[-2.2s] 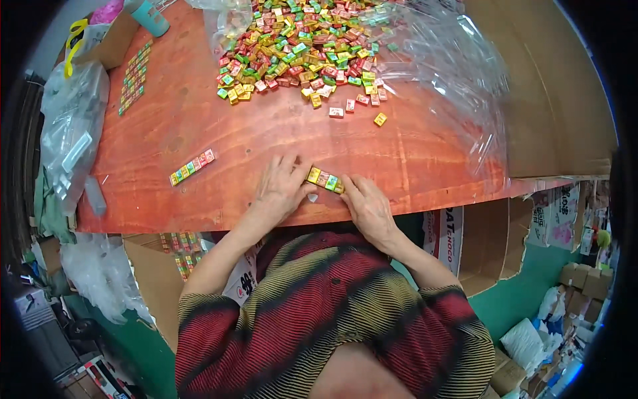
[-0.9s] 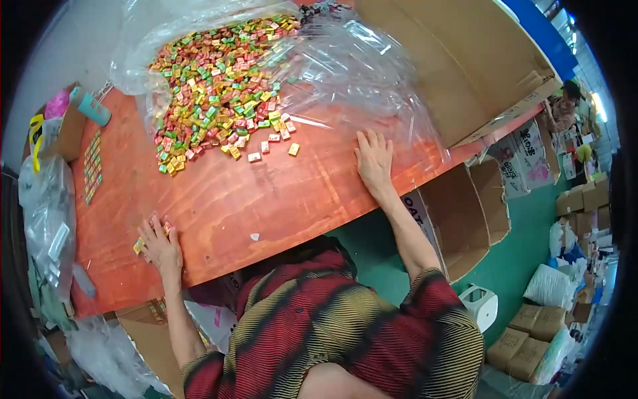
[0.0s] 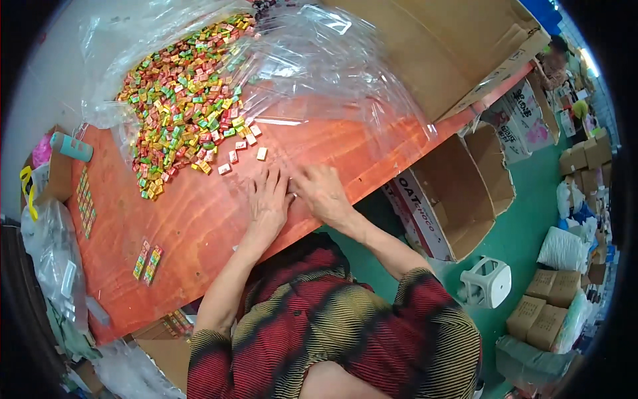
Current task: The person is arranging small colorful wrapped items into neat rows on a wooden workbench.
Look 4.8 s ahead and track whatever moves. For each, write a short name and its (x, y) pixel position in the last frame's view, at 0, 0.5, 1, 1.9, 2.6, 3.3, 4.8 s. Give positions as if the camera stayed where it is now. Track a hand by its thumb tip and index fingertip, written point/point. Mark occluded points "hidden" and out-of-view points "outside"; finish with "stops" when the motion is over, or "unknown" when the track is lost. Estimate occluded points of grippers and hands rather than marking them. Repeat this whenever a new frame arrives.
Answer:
clear plastic tray: (282, 170) (258, 194) (247, 228) (225, 243) (209, 260) (217, 249) (217, 249)
clear plastic tray: hidden (377, 116) (300, 177) (285, 197) (285, 197) (261, 197) (255, 208)
left hand: (290, 197)/(286, 175) (264, 211)/(264, 198) (247, 243)/(244, 237) (285, 228)/(270, 199) (250, 246)/(227, 221) (173, 249)/(150, 242) (201, 200)/(189, 184)
right hand: (307, 190)/(304, 172) (372, 149)/(382, 125) (321, 182)/(315, 166) (342, 164)/(338, 150) (360, 145)/(360, 132) (279, 214)/(266, 198) (224, 167)/(215, 161)

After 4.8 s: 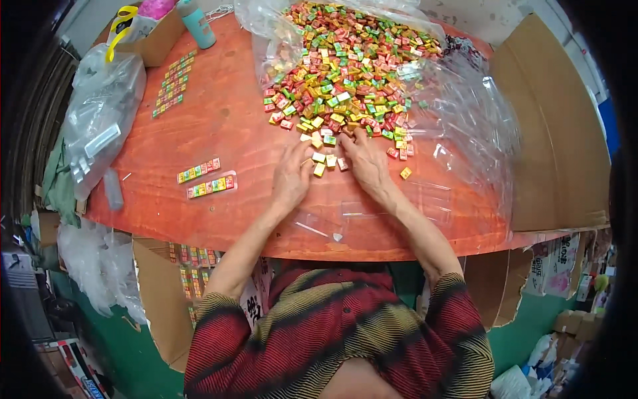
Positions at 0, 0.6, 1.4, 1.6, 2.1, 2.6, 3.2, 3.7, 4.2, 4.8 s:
row of colorful wrapped candies: (324, 160) (315, 163) (310, 165) (309, 165) (298, 166) (315, 166) (316, 168) (325, 167) (325, 168) (320, 160)
left hand: (312, 166)/(310, 144) (318, 174)/(314, 155) (310, 173)/(309, 159) (309, 174)/(308, 161) (299, 180)/(299, 156) (317, 176)/(321, 157) (316, 177)/(322, 156) (329, 179)/(332, 158) (327, 176)/(329, 160) (319, 170)/(321, 152)
right hand: (352, 153)/(348, 142) (333, 163)/(330, 159) (351, 148)/(351, 141) (348, 151)/(349, 146) (324, 154)/(326, 149) (332, 166)/(340, 159) (332, 168)/(335, 162) (345, 161)/(347, 158) (358, 182)/(359, 175) (341, 164)/(337, 155)

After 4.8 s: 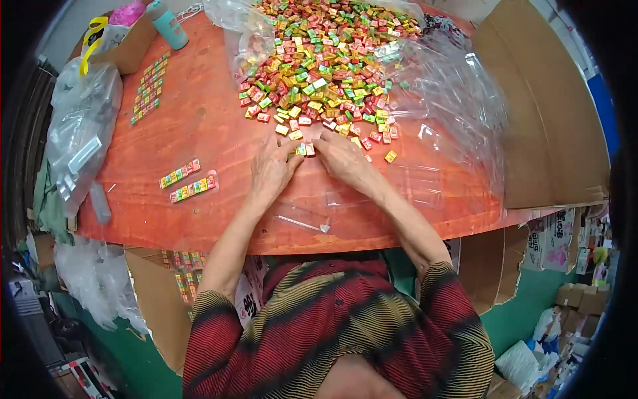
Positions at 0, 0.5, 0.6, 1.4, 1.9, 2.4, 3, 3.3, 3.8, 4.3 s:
row of colorful wrapped candies: (302, 150) (301, 152) (302, 151) (303, 159) (298, 156) (296, 156) (299, 156) (298, 156) (301, 213) (294, 207)
left hand: (302, 160)/(303, 142) (298, 160)/(295, 145) (299, 160)/(296, 145) (301, 167)/(307, 147) (294, 168)/(297, 150) (290, 166)/(291, 150) (292, 167)/(295, 149) (293, 166)/(295, 148) (293, 222)/(294, 198) (307, 239)/(304, 202)
right hand: (324, 152)/(319, 144) (333, 165)/(336, 154) (334, 164)/(339, 154) (320, 172)/(315, 150) (316, 148)/(317, 137) (315, 176)/(323, 149) (315, 164)/(309, 149) (313, 163)/(309, 150) (319, 229)/(318, 209) (317, 245)/(317, 215)

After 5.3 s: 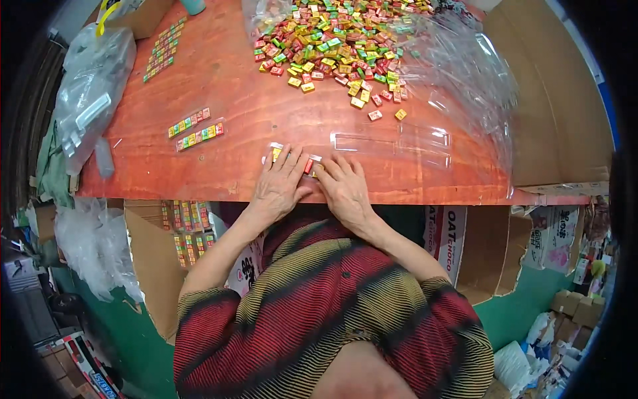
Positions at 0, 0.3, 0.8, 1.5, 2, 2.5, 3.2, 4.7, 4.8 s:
clear plastic tray: (299, 163) (303, 163) (302, 165) (298, 167) (296, 166) (296, 165) (295, 164) (216, 169) (204, 167)
clear plastic tray: (365, 145) (365, 145) (365, 145) (365, 145) (365, 145) (365, 145) (365, 145) (358, 161) (353, 156)
row of colorful wrapped candies: (299, 163) (302, 163) (299, 166) (296, 166) (291, 166) (293, 164) (293, 163) (216, 169) (204, 167)
left hand: (308, 192)/(308, 156) (312, 191)/(310, 155) (308, 191)/(310, 161) (304, 188)/(300, 157) (303, 187)/(303, 160) (301, 184)/(299, 155) (298, 184)/(298, 156) (244, 169)/(232, 150) (230, 162)/(215, 143)
right hand: (321, 187)/(319, 167) (336, 179)/(335, 166) (348, 183)/(343, 165) (318, 182)/(310, 163) (327, 166)/(323, 146) (318, 173)/(311, 153) (315, 180)/(307, 163) (341, 174)/(337, 157) (339, 171)/(337, 151)

